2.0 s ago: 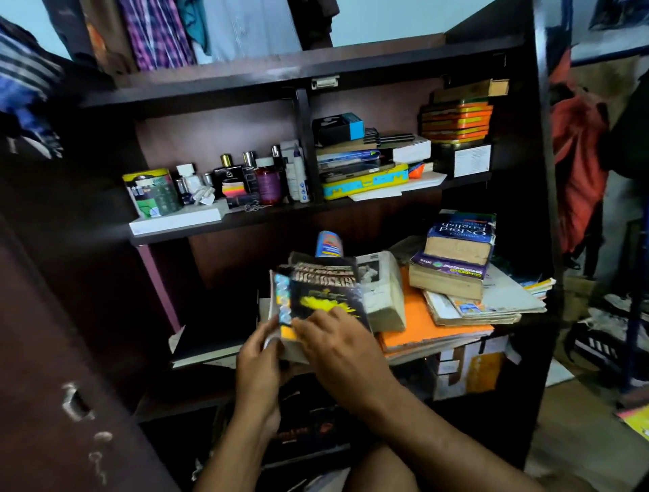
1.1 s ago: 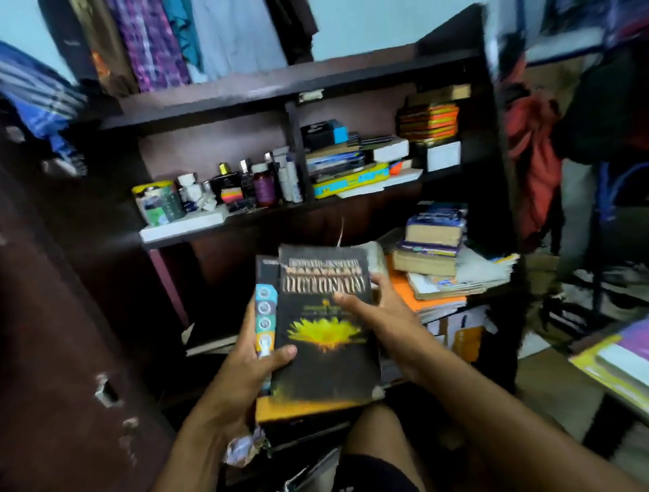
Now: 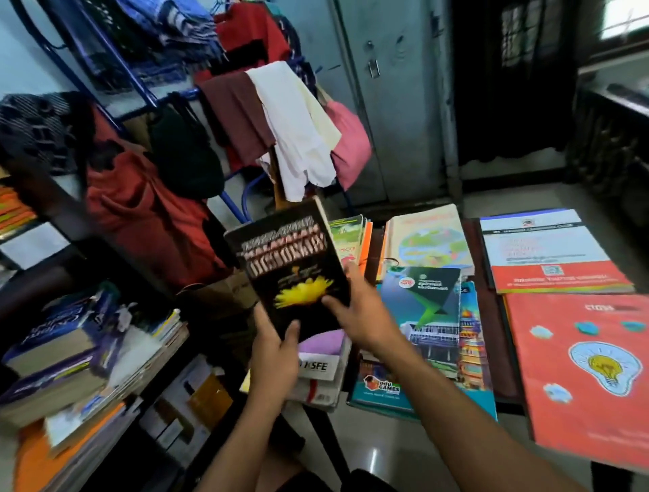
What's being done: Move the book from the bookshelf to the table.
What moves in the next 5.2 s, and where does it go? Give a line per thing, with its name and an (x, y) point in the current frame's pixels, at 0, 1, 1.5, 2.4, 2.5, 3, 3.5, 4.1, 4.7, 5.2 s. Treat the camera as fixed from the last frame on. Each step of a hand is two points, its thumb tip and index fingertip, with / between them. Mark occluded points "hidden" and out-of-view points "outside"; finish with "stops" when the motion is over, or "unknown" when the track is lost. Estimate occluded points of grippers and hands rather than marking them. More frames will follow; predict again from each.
black dictionary with yellow flower: (291, 272) (431, 236) stops
orange notebook: (51, 462) (51, 462) (51, 462) (51, 462) (51, 462) (51, 462) (51, 462) (44, 445) outside outside
blue Oxford English dictionary: (61, 333) (61, 333) (61, 333) (61, 333) (61, 333) (61, 333) outside outside stops
thick purple paperback: (61, 383) (61, 383) (61, 383) (61, 383) (61, 383) (61, 383) (14, 403) (41, 377) stops
bunch of worn grey booklets: (101, 391) (101, 391) (101, 391) (101, 391) (97, 386) (100, 388) (51, 394) (95, 362) stops
left hand: (294, 320)/(261, 296) (416, 327)/(388, 297) (173, 363)/(175, 350) (76, 434)/(40, 415) (76, 436)/(58, 421) (72, 438)/(54, 415) (79, 436)/(39, 430) (75, 466)/(35, 413) (16, 462)/(8, 432) outside
right hand: (324, 298)/(330, 268) (440, 246)/(462, 238) (204, 366)/(210, 352) (125, 356)/(158, 340) (126, 357)/(154, 360) (122, 372)/(131, 371) (26, 382)/(39, 370) (100, 403)/(125, 383) (92, 437)/(117, 396) (1, 477)/(51, 371)

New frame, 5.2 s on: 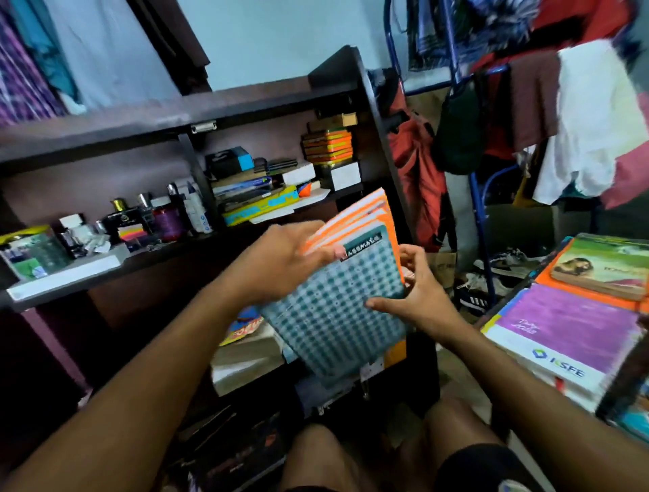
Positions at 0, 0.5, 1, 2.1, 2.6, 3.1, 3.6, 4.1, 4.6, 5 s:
teal checked Classmate notebook: (335, 304) (488, 310) (540, 315) outside outside hidden hidden hidden hidden hidden
orange notebook: (350, 221) (572, 258) hidden (544, 329) stops
teal checked notebook with white band: (333, 314) (333, 314) (333, 314) (333, 314) (333, 314) (333, 314) (310, 317) (304, 314) (306, 313) (332, 334)
left hand: (342, 246)/(336, 247) (442, 284)/(454, 289) (520, 305)/(512, 287) outside outside (354, 329)/(341, 313) (305, 361)/(300, 324) (298, 338)/(297, 315) (282, 333)/(286, 313) (294, 342)/(295, 320)
right hand: (366, 301)/(389, 256) (530, 298)/(537, 290) (578, 308)/(609, 304) outside outside (415, 360)/(414, 324) (346, 345)/(334, 318) (334, 336)/(323, 313) (331, 325)/(313, 304) (364, 356)/(342, 331)

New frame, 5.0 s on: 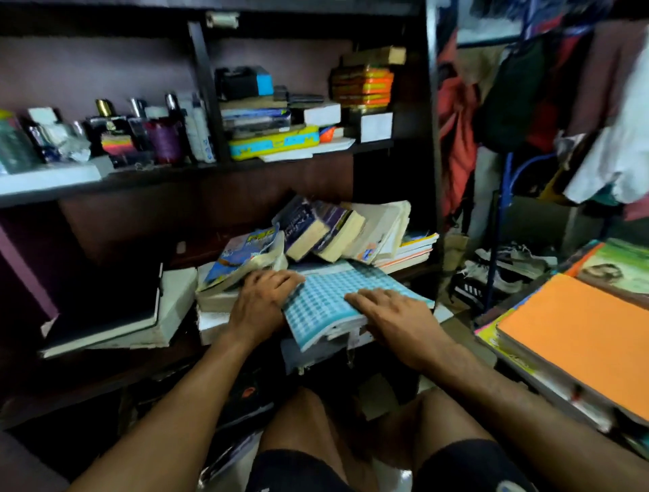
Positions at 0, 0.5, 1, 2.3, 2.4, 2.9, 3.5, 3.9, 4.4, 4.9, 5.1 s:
teal checked notebook with white band: (340, 299) (394, 344) (539, 294) (645, 263) outside (645, 269) (637, 270) (613, 273) (601, 283) (605, 283) (611, 282)
purple checked notebook with white band: hidden hidden hidden hidden hidden outside outside outside (646, 275) (645, 267) (636, 266)
left hand: (294, 301)/(298, 277) (369, 333)/(408, 330) (565, 324)/(508, 268) (618, 302)/(550, 248) (628, 295)/(567, 244) (610, 297)/(542, 271) (601, 298)/(523, 258) (585, 288)/(534, 251) (573, 297)/(544, 276) (571, 296)/(546, 275) (571, 289)/(551, 272)
right hand: (373, 329)/(352, 298) (464, 372)/(425, 342) outside outside outside outside outside outside outside outside outside

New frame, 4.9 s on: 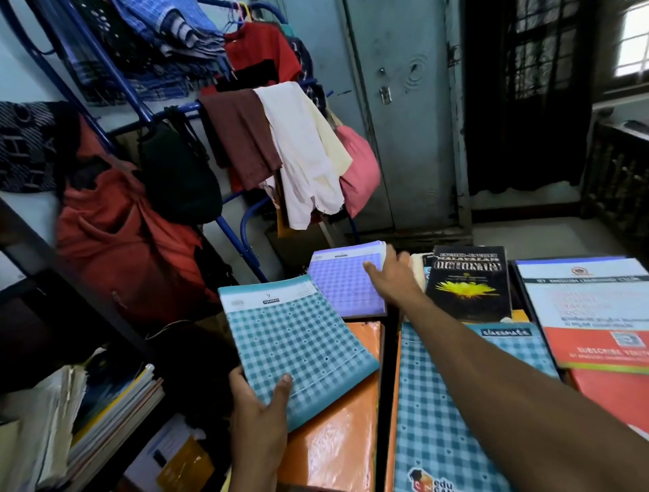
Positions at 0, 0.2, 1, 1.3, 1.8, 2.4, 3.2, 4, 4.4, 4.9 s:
teal checked notebook with white band: (296, 347) (296, 346) (451, 272) (463, 283) stops
bunch of worn grey booklets: (41, 426) (41, 426) (41, 426) (41, 426) (41, 426) (41, 426) (38, 433) outside outside outside
left hand: (288, 369)/(260, 359) (282, 364)/(260, 355) (430, 281)/(423, 272) (445, 292)/(426, 276) (444, 298)/(427, 287) (303, 346)/(296, 327) outside outside outside outside
right hand: (367, 262)/(390, 248) (405, 247)/(417, 241) (500, 285)/(504, 274) (520, 270)/(503, 273) (503, 274)/(504, 266) (316, 337)/(317, 319) outside/(37, 404) outside outside outside

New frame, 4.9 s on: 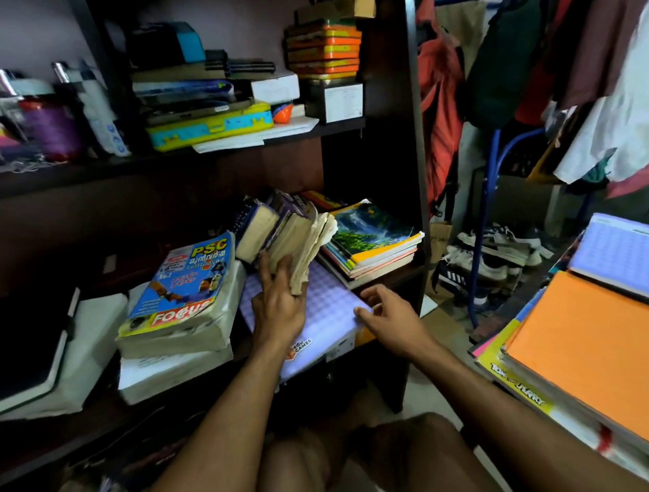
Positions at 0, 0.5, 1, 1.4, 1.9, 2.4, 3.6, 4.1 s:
purple checked Classmate notebook: (314, 314) (288, 320) (305, 372) (308, 429) (559, 353) (616, 348) stops
thick blue PSC Focus book: (185, 289) (185, 289) (185, 289) (185, 289) (185, 289) (185, 289) (184, 316) (204, 404)
thick coverless white book: (172, 370) (172, 370) (172, 370) (172, 370) (172, 370) (172, 370) (121, 352) (122, 411)
bunch of worn grey booklets: (309, 243) (326, 270) stops
left hand: (302, 277)/(289, 258) (311, 385)/(300, 328) (286, 453)/(302, 403) (244, 440)/(233, 420) (534, 409)/(523, 371) (546, 341)/(510, 310) (122, 376)/(118, 358) (139, 442)/(144, 423)
right hand: (354, 308)/(360, 299) (332, 333)/(323, 326) (342, 386)/(335, 383) (356, 472)/(350, 434) outside (591, 420)/(608, 356) (206, 338)/(219, 297) (212, 416)/(228, 389)

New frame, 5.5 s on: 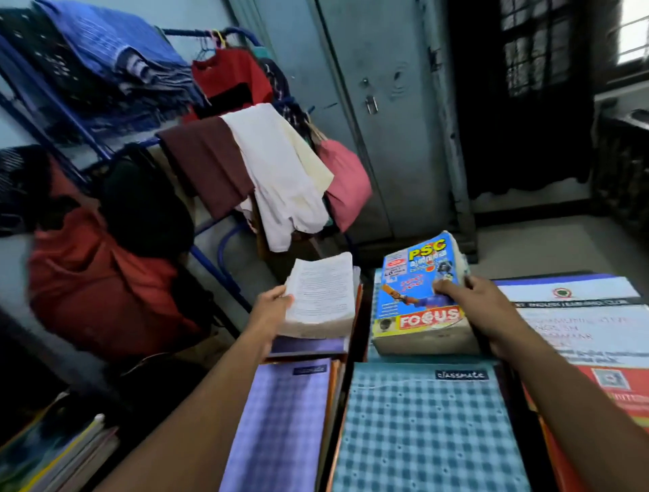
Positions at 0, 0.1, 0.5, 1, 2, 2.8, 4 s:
thick blue PSC Focus book: (419, 289) (417, 291) (405, 297) (406, 298) hidden hidden hidden
left hand: (291, 299)/(295, 288) (293, 301)/(300, 289) (292, 301)/(290, 287) (305, 308)/(291, 287) unknown
right hand: (432, 281)/(439, 292) (430, 281)/(439, 296) (429, 284)/(449, 267) (410, 302)/(420, 297) unknown

